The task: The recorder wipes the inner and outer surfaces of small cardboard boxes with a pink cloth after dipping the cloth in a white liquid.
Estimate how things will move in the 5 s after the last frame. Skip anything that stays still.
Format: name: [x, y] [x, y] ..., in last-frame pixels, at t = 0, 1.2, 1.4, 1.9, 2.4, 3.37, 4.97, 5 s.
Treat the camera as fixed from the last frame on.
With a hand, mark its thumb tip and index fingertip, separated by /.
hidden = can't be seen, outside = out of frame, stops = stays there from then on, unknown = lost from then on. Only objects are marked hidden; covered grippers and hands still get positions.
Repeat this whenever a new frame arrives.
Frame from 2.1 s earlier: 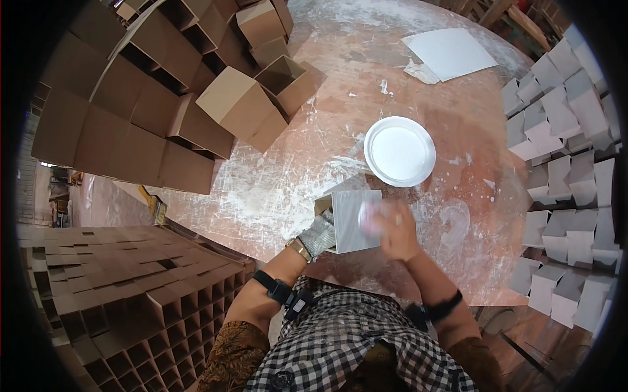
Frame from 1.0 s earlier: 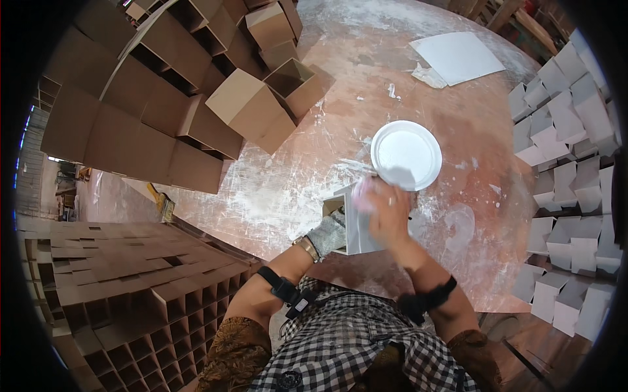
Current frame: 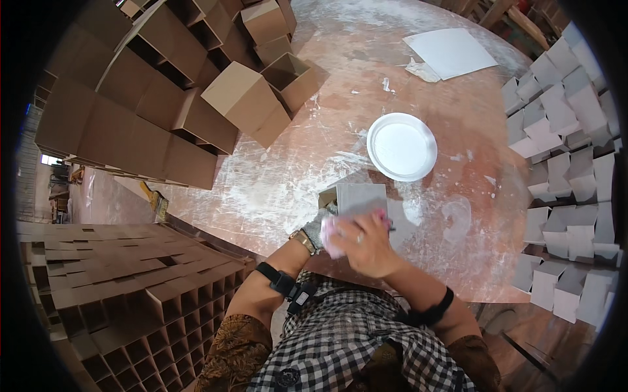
white-coated open box: [355, 205] [352, 216] [360, 214] [347, 216] [335, 219] [367, 210] [360, 210] [361, 210]
pink cloth: [336, 235] [378, 227] [371, 271] [430, 258] [411, 254] [334, 237] [434, 274] [434, 273]
left hand: [355, 219]/[362, 209] [347, 237]/[351, 221] [357, 234]/[367, 216] [342, 235]/[351, 214] [319, 240]/[326, 223] [349, 224]/[357, 220] [357, 196]/[362, 195] [354, 194]/[361, 194]
right hand: [346, 244]/[332, 238] [382, 235]/[383, 217] [377, 273]/[375, 258] [450, 246]/[435, 236] [428, 242]/[421, 228] [338, 234]/[337, 211] [447, 271]/[451, 254] [446, 270]/[450, 254]

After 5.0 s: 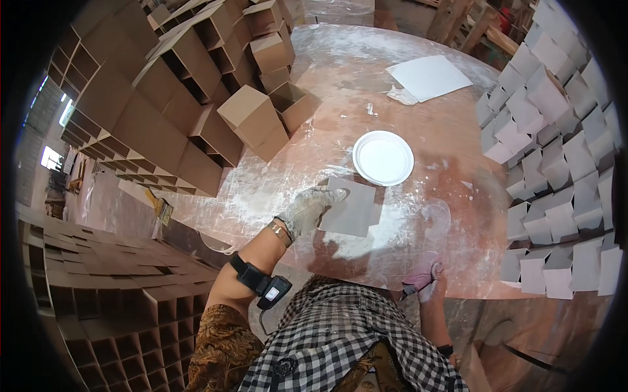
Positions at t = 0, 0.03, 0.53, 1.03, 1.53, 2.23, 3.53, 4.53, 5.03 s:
white-coated open box: [346, 208] [347, 208] [347, 214] [357, 215] [357, 218] [390, 210] [557, 71] stops
pink cloth: [421, 273] [421, 273] [417, 275] [399, 265] [377, 256] [428, 300] [480, 313] [487, 303] [489, 291]
left hand: [344, 195]/[348, 196] [341, 193]/[347, 195] [337, 194]/[345, 197] [373, 224]/[384, 209] [376, 227]/[388, 210] [384, 190]/[390, 191] [563, 73]/[565, 74] [559, 67]/[561, 65] [546, 79]/[559, 69]
right hand: [433, 269]/[436, 254] [432, 268]/[435, 254] [429, 268]/[433, 256] [410, 254]/[418, 245] [384, 245]/[392, 235] [442, 297]/[446, 289] [477, 318]/[489, 309] [486, 294]/[485, 293] [487, 287]/[486, 284]

